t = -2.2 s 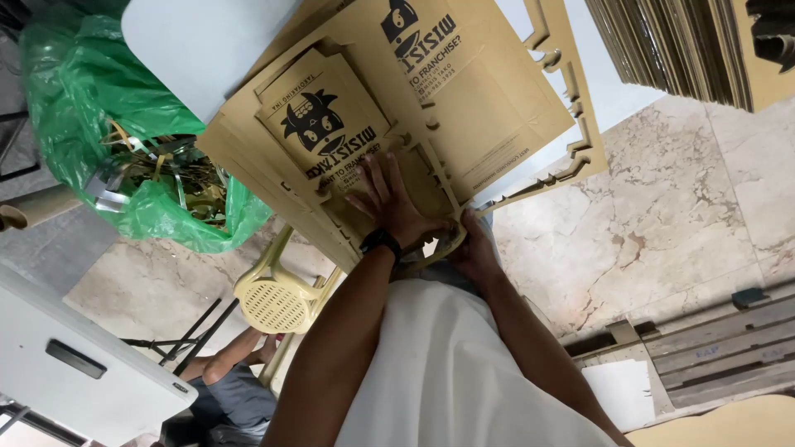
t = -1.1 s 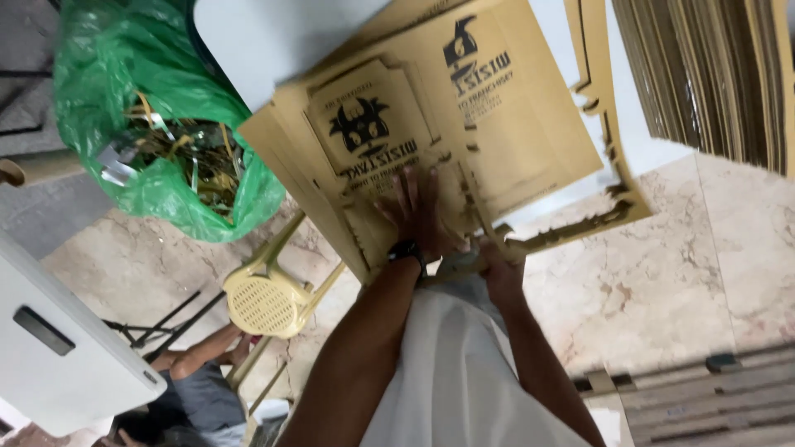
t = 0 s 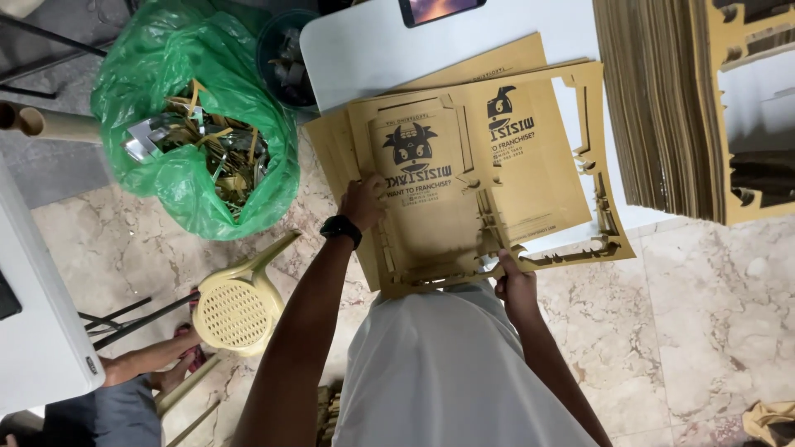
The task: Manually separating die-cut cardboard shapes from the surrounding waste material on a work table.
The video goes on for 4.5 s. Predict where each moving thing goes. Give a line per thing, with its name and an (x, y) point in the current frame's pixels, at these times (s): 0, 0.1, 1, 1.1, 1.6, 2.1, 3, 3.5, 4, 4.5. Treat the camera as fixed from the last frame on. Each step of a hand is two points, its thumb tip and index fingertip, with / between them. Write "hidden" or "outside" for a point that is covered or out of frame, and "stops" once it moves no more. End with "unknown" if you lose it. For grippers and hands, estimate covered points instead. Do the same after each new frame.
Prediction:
left hand: (388, 214)/(386, 182) (386, 214)/(386, 182) (391, 212)/(382, 180) (391, 213)/(382, 179) (379, 210)/(380, 176) (384, 209)/(380, 176) (387, 210)/(381, 165) (388, 208)/(386, 176) (391, 188)/(394, 157) (374, 183)/(378, 191)

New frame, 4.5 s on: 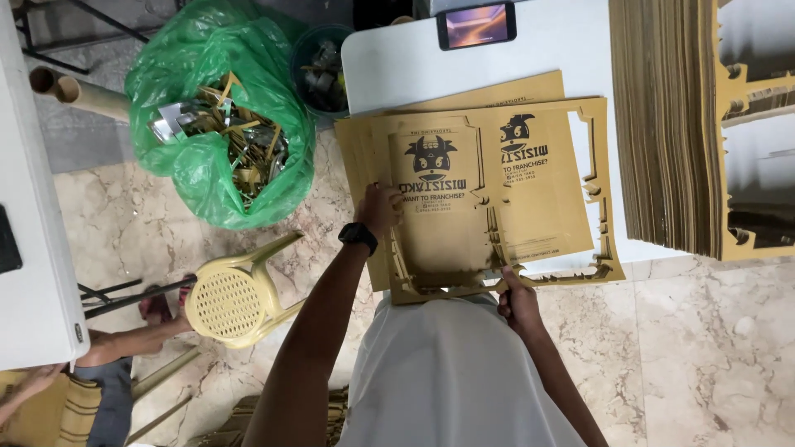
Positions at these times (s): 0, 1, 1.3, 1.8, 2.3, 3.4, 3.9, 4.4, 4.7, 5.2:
brown die-cut cardboard waste frames: (489, 199) (493, 201) (491, 201) (485, 197) (490, 197) (524, 202) (511, 209) (491, 216) (505, 214) (545, 219)
left hand: (394, 185)/(396, 194) (397, 211)/(403, 188) (397, 215)/(401, 188) (395, 202)/(401, 184) (398, 199)/(409, 178) (490, 234)/(542, 194) (459, 251)/(482, 204) (393, 240)/(394, 212) (395, 229)/(405, 201) (341, 305)/(361, 249)
right hand: (504, 266)/(500, 288) (504, 266)/(498, 290) (504, 267)/(497, 292) (497, 293)/(490, 312) (595, 224)/(592, 190) (601, 217)/(582, 194) (594, 215)/(593, 194) (603, 217)/(592, 191) (651, 195)/(619, 167) (785, 177)/(771, 125)

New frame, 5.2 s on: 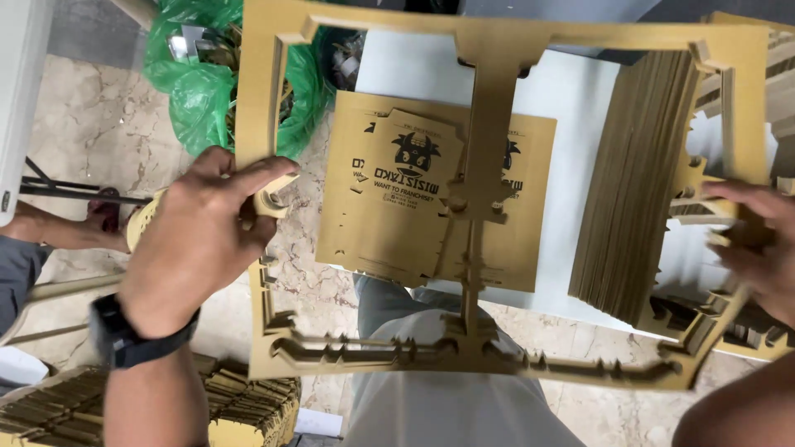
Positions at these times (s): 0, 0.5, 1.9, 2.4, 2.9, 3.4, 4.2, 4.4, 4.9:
brown die-cut cardboard waste frames: (478, 205) (430, 209) stops
left hand: (258, 214)/(295, 162) (333, 217)/(330, 212) (332, 213)/(340, 201) (331, 213)/(339, 200) (330, 209)/(340, 198) stops
right hand: (699, 247)/(699, 195) (537, 220)/(524, 196) (531, 219)/(523, 197) (535, 218)/(528, 196) (540, 231)/(528, 208) (537, 225)/(526, 202) (528, 233)/(525, 208) stops

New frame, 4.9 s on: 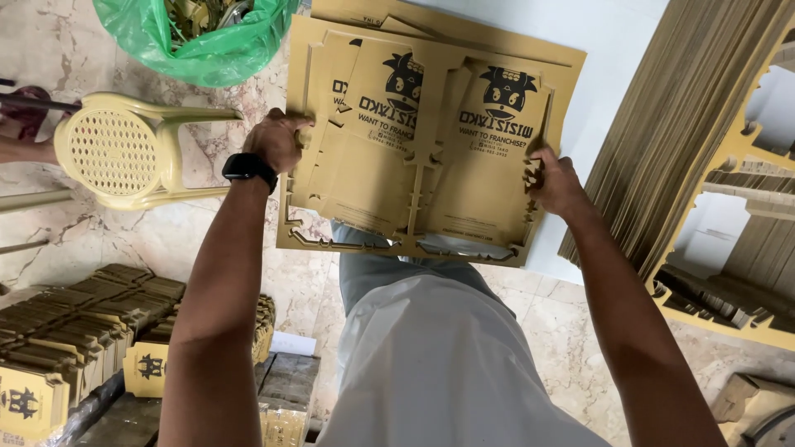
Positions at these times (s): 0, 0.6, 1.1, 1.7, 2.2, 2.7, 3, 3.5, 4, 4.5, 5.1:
brown die-cut cardboard waste frames: (424, 151) (424, 151) (423, 150) (441, 140) (432, 154) (429, 154) (428, 158) (427, 157) (431, 155) (424, 157) (423, 152)
left hand: (299, 143)/(313, 122) (296, 147)/(310, 121) (292, 124)/(308, 107) (284, 138)/(299, 113) (299, 147)/(315, 123) (305, 155)/(316, 130) (307, 153)/(319, 128) (287, 155)/(321, 126) (304, 144)/(322, 120) (303, 147)/(320, 132) (306, 145)/(322, 127)
right hand: (525, 191)/(529, 158) (533, 183)/(531, 156) (551, 185)/(542, 156) (567, 172)/(564, 152) (547, 191)/(540, 156) (546, 186)/(542, 155) (541, 189)/(541, 160) (538, 182)/(541, 159) (468, 172)/(464, 166) (303, 231)/(307, 223) (314, 229)/(314, 216)

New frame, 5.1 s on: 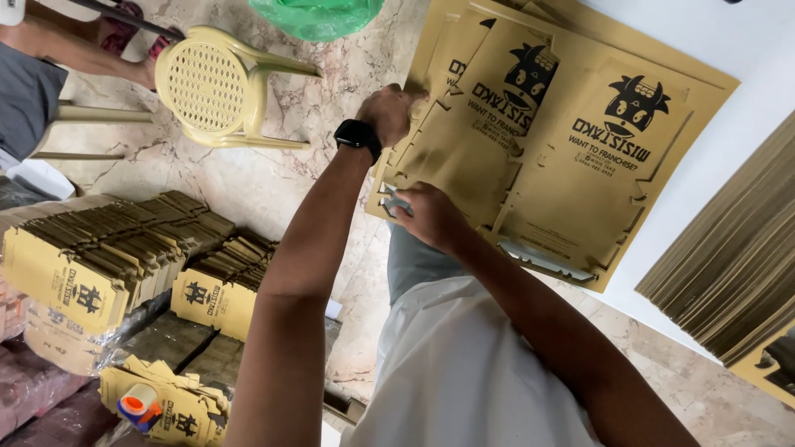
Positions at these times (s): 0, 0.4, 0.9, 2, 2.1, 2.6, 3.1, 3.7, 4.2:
brown die-cut cardboard waste frames: (527, 154) (533, 155) (530, 155) (531, 153) (530, 152) (535, 156) (619, 179) (545, 154) (546, 153)
left hand: (405, 122)/(424, 106) (411, 124)/(430, 99) (398, 121)/(418, 102) (401, 116)/(420, 96) (400, 114)/(420, 96) (395, 93)/(406, 87) (394, 115)/(431, 77) (413, 117)/(431, 97) (413, 107)/(431, 85)
right hand: (395, 208)/(398, 195) (668, 198)/(669, 181) (635, 216)/(647, 175) (644, 213)/(645, 183) (645, 215)/(646, 183) (682, 207)/(686, 197) outside (670, 215)/(668, 196) (679, 221)/(682, 175)

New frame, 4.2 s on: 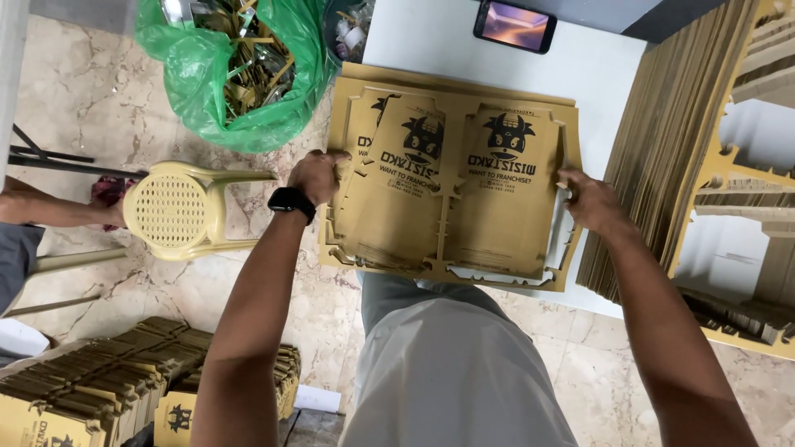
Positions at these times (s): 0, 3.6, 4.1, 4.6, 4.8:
brown die-cut cardboard waste frames: (450, 186) outside outside (787, 207) outside
right hand: (567, 210)/(555, 175) (747, 339)/(766, 336) (743, 343)/(763, 343) (748, 345)/(769, 346) (751, 342)/(771, 344)

